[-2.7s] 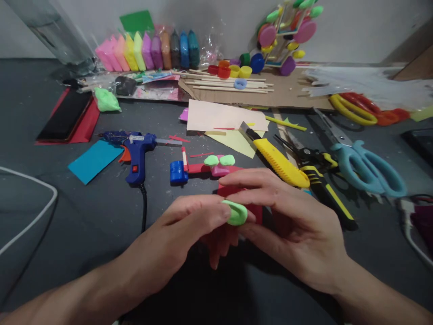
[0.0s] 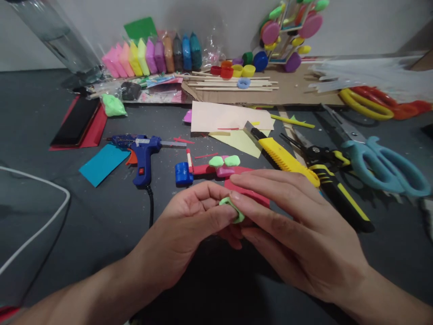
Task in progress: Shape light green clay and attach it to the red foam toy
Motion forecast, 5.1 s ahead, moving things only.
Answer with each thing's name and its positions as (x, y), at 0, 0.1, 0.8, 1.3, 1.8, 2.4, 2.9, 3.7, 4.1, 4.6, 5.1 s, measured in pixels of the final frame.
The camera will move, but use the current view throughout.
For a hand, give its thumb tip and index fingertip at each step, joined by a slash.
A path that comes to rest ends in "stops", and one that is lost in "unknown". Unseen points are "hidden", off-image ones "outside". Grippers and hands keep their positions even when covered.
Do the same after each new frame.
left hand: (245, 203)/(240, 208) (245, 202)/(240, 207) (244, 201)/(239, 201) (247, 207)/(237, 204) (241, 197)/(239, 195) (246, 201)/(243, 211) (244, 200)/(241, 213) (241, 202)/(251, 200) (243, 211)/(260, 199) (247, 208)/(264, 212) (243, 208)/(259, 224)
right hand: (243, 226)/(225, 202) (241, 226)/(226, 197) (239, 226)/(223, 196) (246, 225)/(225, 199) (236, 218)/(226, 194) (245, 218)/(227, 193) (243, 222)/(225, 190) (238, 225)/(227, 186) (240, 213)/(239, 195) (249, 215)/(227, 200) (248, 216)/(225, 199)

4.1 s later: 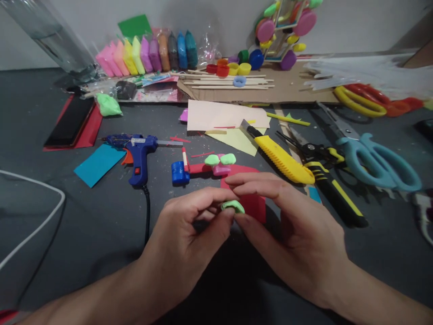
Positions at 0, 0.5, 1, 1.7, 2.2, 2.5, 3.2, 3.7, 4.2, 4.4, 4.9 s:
small light green clay piece: (233, 207) (229, 209) (229, 210) (230, 210) (235, 206) (240, 207) (238, 207) (243, 204) (245, 215) stops
left hand: (238, 209)/(255, 196) (242, 205)/(258, 209) (238, 205)/(254, 221) (242, 208)/(251, 212) (242, 210)/(259, 197) (242, 201)/(255, 196) (236, 191)/(250, 215) (249, 207)/(276, 187) (250, 217)/(270, 200) (257, 220)/(280, 204) (243, 208)/(268, 202)
right hand: (236, 211)/(234, 193) (244, 212)/(222, 198) (243, 213)/(220, 197) (238, 211)/(234, 203) (241, 203)/(242, 201) (246, 200)/(246, 200) (246, 218)/(239, 212) (250, 215)/(243, 214) (253, 207)/(245, 203) stops

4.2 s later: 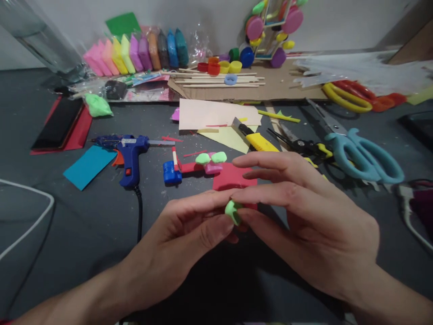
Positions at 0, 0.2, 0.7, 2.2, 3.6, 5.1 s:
small light green clay piece: (233, 212) (232, 214) (233, 213) (222, 200) (212, 205) (220, 206)
left hand: (237, 214)/(256, 196) (244, 216)/(266, 200) (230, 205)/(255, 198) (227, 195)/(249, 184) (223, 193)/(235, 201) (232, 200)/(233, 204)
right hand: (241, 203)/(232, 200) (242, 203)/(234, 204) (244, 204)/(235, 201) (238, 202)/(218, 184) (224, 222)/(206, 191) (225, 229)/(211, 185)

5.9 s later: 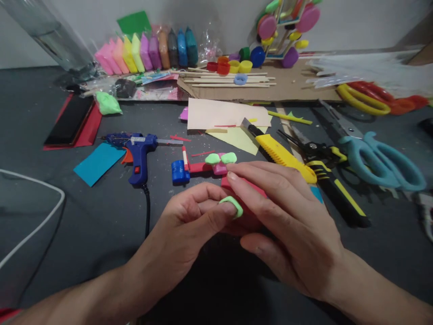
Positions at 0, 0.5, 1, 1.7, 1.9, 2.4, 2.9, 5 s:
small light green clay piece: (231, 207) (229, 203) (232, 209) (229, 206) (231, 207) (231, 208) (231, 206) (206, 187)
yellow utility knife: (277, 152) (277, 152) (277, 152) (277, 152) (277, 152) (277, 152) (277, 152) (298, 197)
left hand: (241, 199)/(242, 210) (237, 194)/(252, 186) (245, 198)/(257, 200) (239, 194)/(242, 201) (239, 195)/(244, 197) (239, 200)/(242, 204) (245, 200)/(239, 197) (212, 179)/(207, 177)
right hand: (240, 243)/(224, 182) (235, 233)/(226, 182) (233, 239)/(223, 184) (224, 236)/(219, 181) (226, 232)/(219, 180) (224, 233)/(218, 182) (317, 138)/(306, 124) (301, 214)/(296, 181)

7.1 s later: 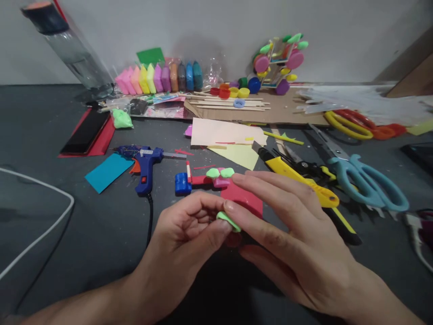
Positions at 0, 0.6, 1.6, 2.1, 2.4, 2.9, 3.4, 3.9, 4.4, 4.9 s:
small light green clay piece: (229, 221) (241, 232) (230, 224) (231, 225) (228, 224) (225, 217) (225, 217) (221, 214) stops
left hand: (238, 214)/(243, 214) (237, 216)/(249, 219) (238, 215)/(237, 226) (240, 218)/(246, 223) (237, 216)/(241, 224) (235, 209)/(238, 211) (235, 210)/(236, 212) (231, 208)/(230, 212) (229, 205)/(231, 211) (227, 206)/(229, 211)
right hand: (240, 239)/(223, 206) (234, 237)/(228, 217) (233, 243)/(230, 217) (240, 248)/(228, 216) (237, 248)/(224, 217) (235, 252)/(224, 208) (229, 275)/(222, 199) (210, 274)/(217, 190) (211, 280)/(222, 187) unknown

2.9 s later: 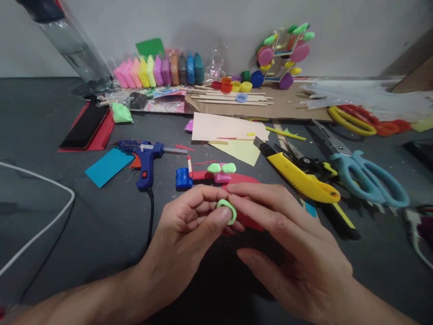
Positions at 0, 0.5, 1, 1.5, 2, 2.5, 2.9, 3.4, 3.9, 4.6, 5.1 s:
left hand: (238, 202)/(241, 205) (238, 204)/(239, 206) (234, 202)/(233, 205) (231, 199)/(234, 204) (229, 200)/(231, 205) (229, 203)/(227, 211) (230, 199)/(231, 203) (237, 205)/(237, 203) (240, 203)/(238, 207) (238, 206)/(236, 222) (239, 207)/(236, 221)
right hand: (238, 245)/(227, 202) (231, 267)/(225, 192) (213, 266)/(219, 184) (213, 272)/(224, 181) unknown

